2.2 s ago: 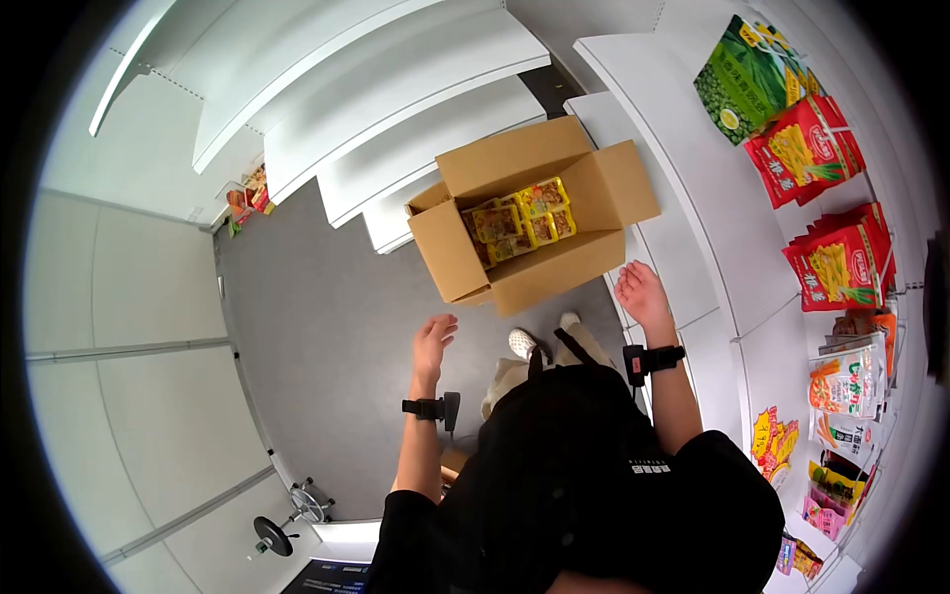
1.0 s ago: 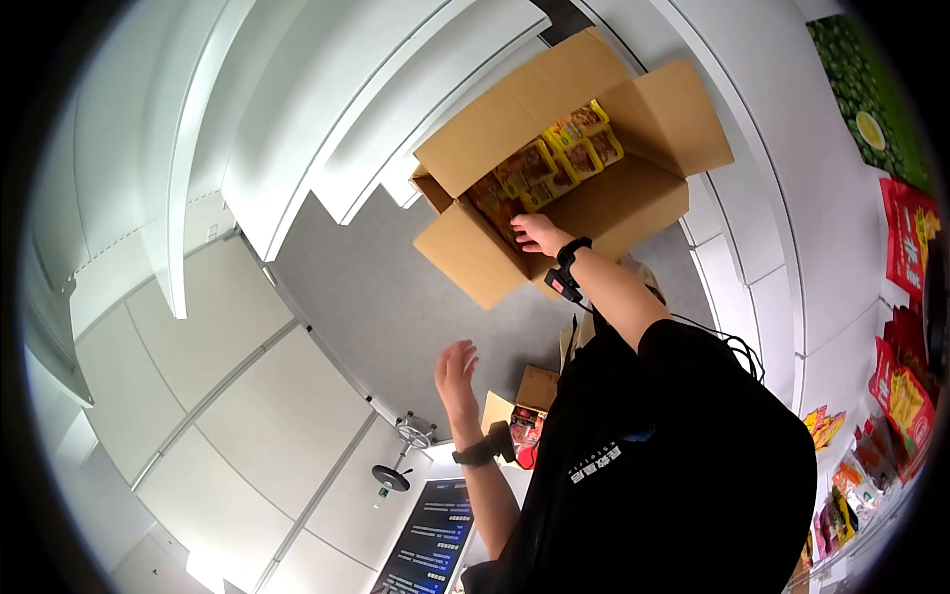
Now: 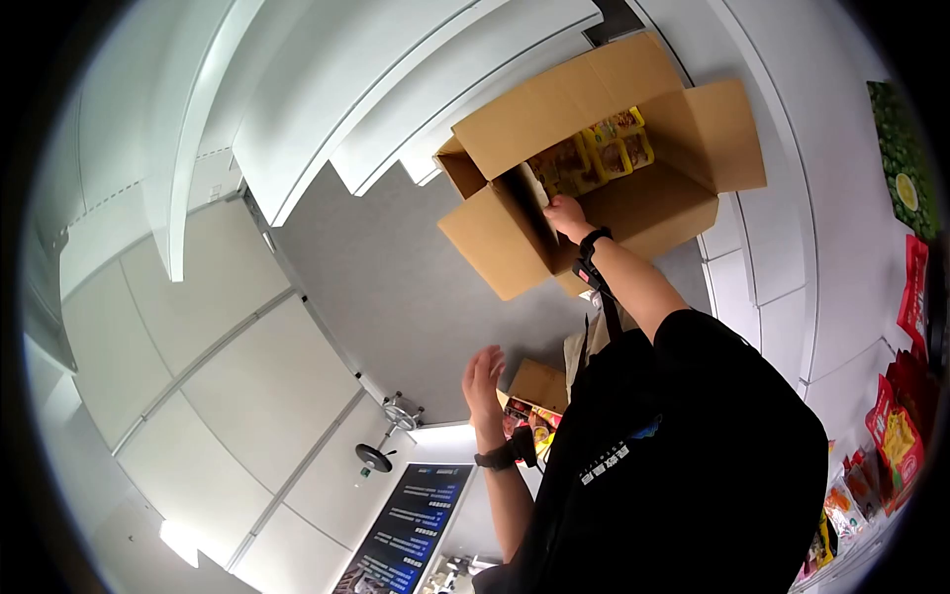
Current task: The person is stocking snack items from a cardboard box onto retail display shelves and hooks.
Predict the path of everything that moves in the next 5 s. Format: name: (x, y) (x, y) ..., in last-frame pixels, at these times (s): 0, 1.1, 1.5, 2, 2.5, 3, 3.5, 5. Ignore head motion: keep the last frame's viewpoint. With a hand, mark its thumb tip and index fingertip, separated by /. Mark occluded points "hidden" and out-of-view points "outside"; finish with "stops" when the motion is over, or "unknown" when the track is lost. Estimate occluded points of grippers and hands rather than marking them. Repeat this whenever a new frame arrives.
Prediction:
display card of yellow snack packets: (572, 166) (601, 186) (574, 246) (609, 360) (644, 295) (660, 355) (627, 427) (614, 525)
left hand: (483, 355)/(491, 347) (465, 398)/(472, 387) (469, 397)/(478, 385) (553, 423)/(527, 386) (604, 422)/(587, 394) (614, 456)/(573, 431) (598, 495)/(584, 479) (583, 547)/(586, 539)
right hand: (545, 212)/(550, 215) (609, 319)/(594, 295) (550, 510)/(530, 464) outside outside outside outside outside

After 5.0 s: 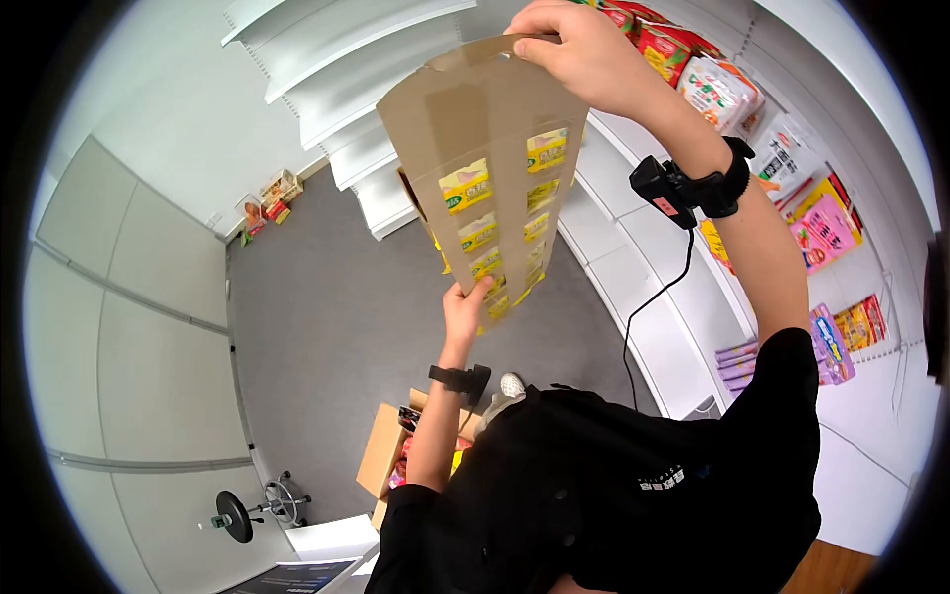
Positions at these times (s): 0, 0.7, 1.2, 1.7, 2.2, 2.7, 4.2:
display card of yellow snack packets: (502, 186) (670, 312) (710, 356) (729, 448) (706, 491) (726, 499) (827, 429)
left hand: (486, 279)/(487, 272) (612, 393)/(607, 385) (637, 419)/(634, 410) (642, 471)/(632, 443) (691, 542)/(697, 521) (724, 530)/(730, 518) (766, 499)/(772, 480)
right hand: (524, 41)/(521, 40) (845, 306)/(836, 279) (863, 388)/(860, 366) (803, 480)/(800, 473) (777, 538)/(771, 530) (820, 534)/(813, 523) (876, 461)/(873, 450)

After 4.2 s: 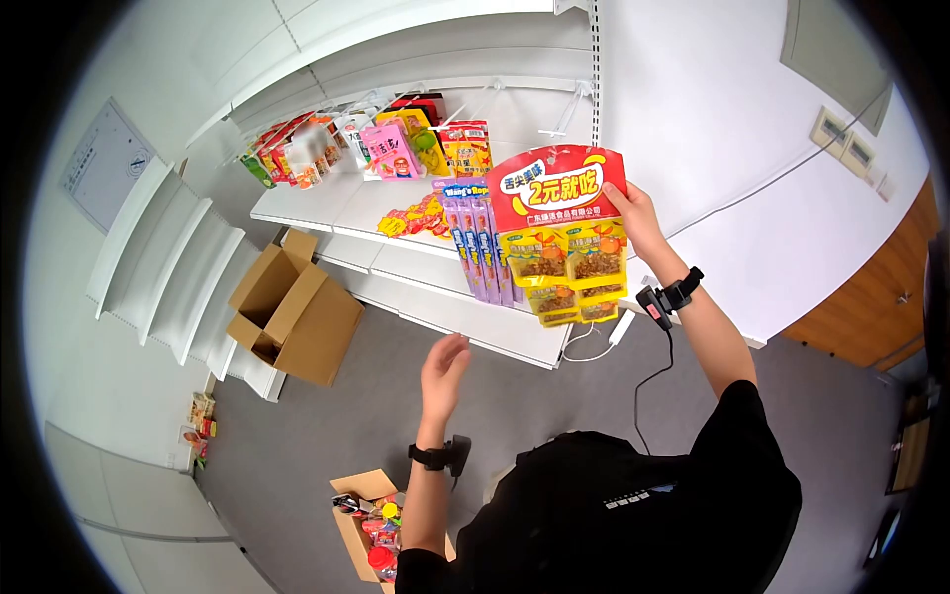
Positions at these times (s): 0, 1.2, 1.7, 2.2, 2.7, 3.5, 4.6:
display card of yellow snack packets: (563, 238) (564, 217) (574, 225) (571, 222) (574, 213) stops
left hand: (467, 355)/(460, 335) (461, 352)/(457, 337) (459, 361)/(453, 346) (439, 372)/(434, 358) (357, 396)/(359, 388) (299, 409)/(303, 403) (261, 344)/(266, 343)
right hand: (608, 185)/(597, 184) (613, 165)/(605, 167) (610, 164)/(603, 169) (623, 183)/(627, 183) (587, 281)/(583, 278) (455, 298)/(457, 297) (353, 240)/(355, 242)

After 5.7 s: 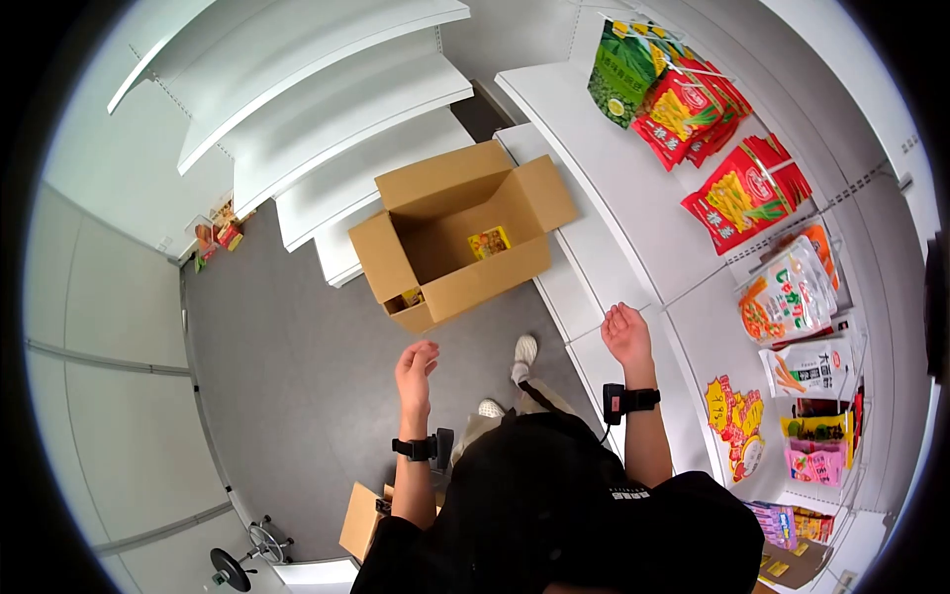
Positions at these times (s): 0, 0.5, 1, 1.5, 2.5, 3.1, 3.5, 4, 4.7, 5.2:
yellow crab snack pouch: (488, 242) (488, 242) (488, 242) (488, 242) (490, 239) (479, 225) (474, 198) (505, 160) (531, 129) (530, 134)
left hand: (423, 348)/(430, 344) (423, 268)/(427, 268) (458, 224)/(456, 226) (464, 230)/(457, 233) (485, 244)/(480, 253) (477, 229)/(472, 233) (456, 195)/(458, 194) (470, 129)/(472, 128) (516, 124)/(515, 118) (512, 140)/(514, 129)
right hand: (623, 306)/(620, 306) (581, 218)/(579, 220) (564, 232)/(560, 234) (537, 246)/(531, 248) (535, 230)/(525, 233) (543, 230)/(531, 237) (555, 204)/(542, 208) (556, 162)/(541, 166) (565, 144)/(559, 135) (578, 156)/(570, 139)

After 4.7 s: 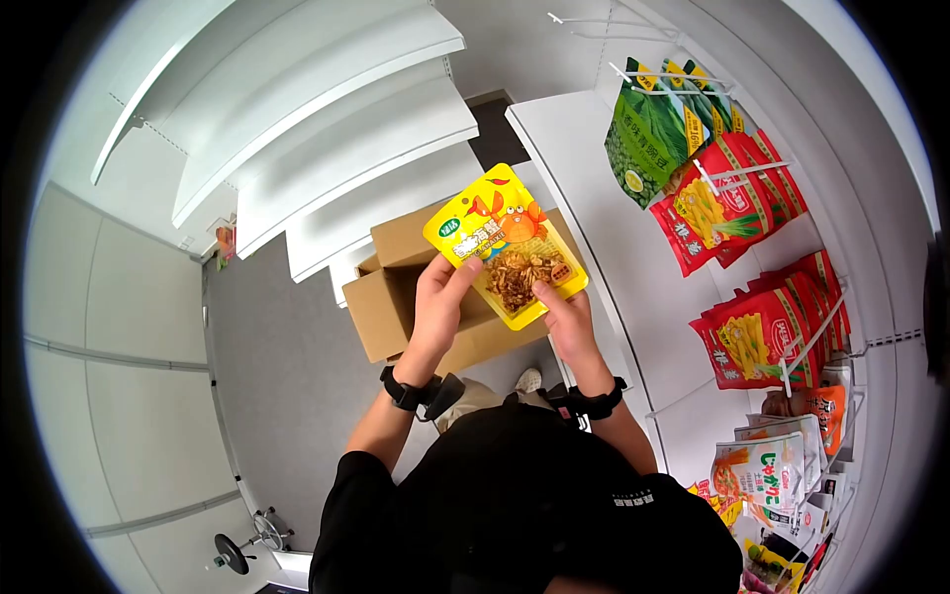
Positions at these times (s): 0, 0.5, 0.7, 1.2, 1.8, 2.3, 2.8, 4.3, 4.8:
yellow crab snack pouch: (506, 247) (478, 303) (447, 369) (412, 514) (469, 592) outside outside outside outside
left hand: (475, 262)/(479, 245) (439, 339)/(448, 313) (410, 408)/(416, 381) (394, 553)/(393, 533) outside outside outside outside outside
right hand: (540, 283)/(538, 261) (525, 357)/(524, 323) (494, 425)/(494, 390) (463, 558)/(456, 535) outside outside outside outside outside

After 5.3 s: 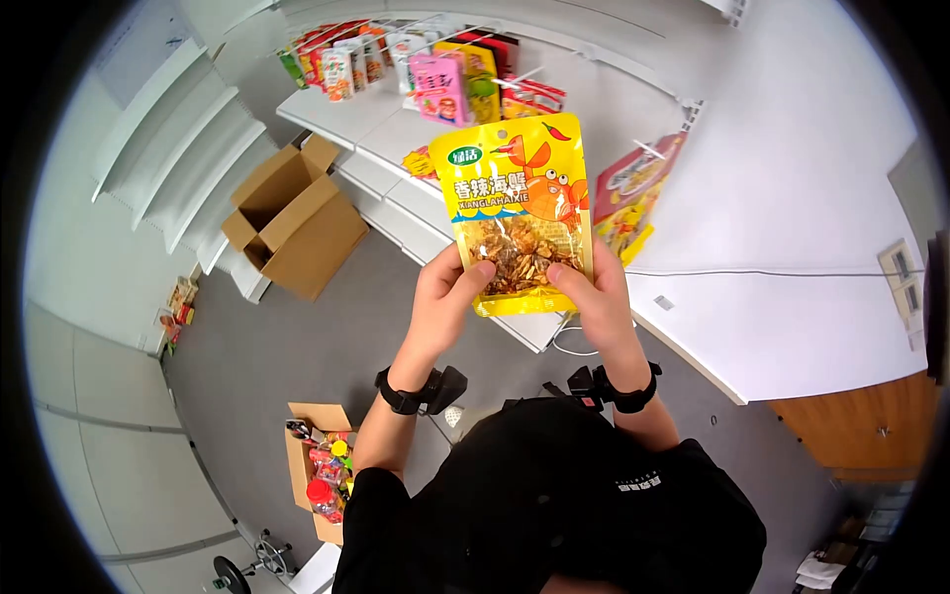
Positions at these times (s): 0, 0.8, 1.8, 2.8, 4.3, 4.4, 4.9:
yellow crab snack pouch: (517, 215) (744, 246) (711, 220) (674, 199) (543, 207) (543, 207) hidden
left hand: (489, 266)/(500, 244) (633, 284)/(633, 267) (624, 275)/(618, 247) (600, 271)/(582, 235) (273, 378)/(274, 364) (270, 373)/(272, 360) (227, 328)/(230, 322)
right hand: (553, 266)/(550, 224) (682, 269)/(672, 251) (671, 246)/(661, 235) (669, 230)/(660, 225) (329, 297)/(327, 306) (322, 288)/(321, 298) (280, 227)/(279, 236)

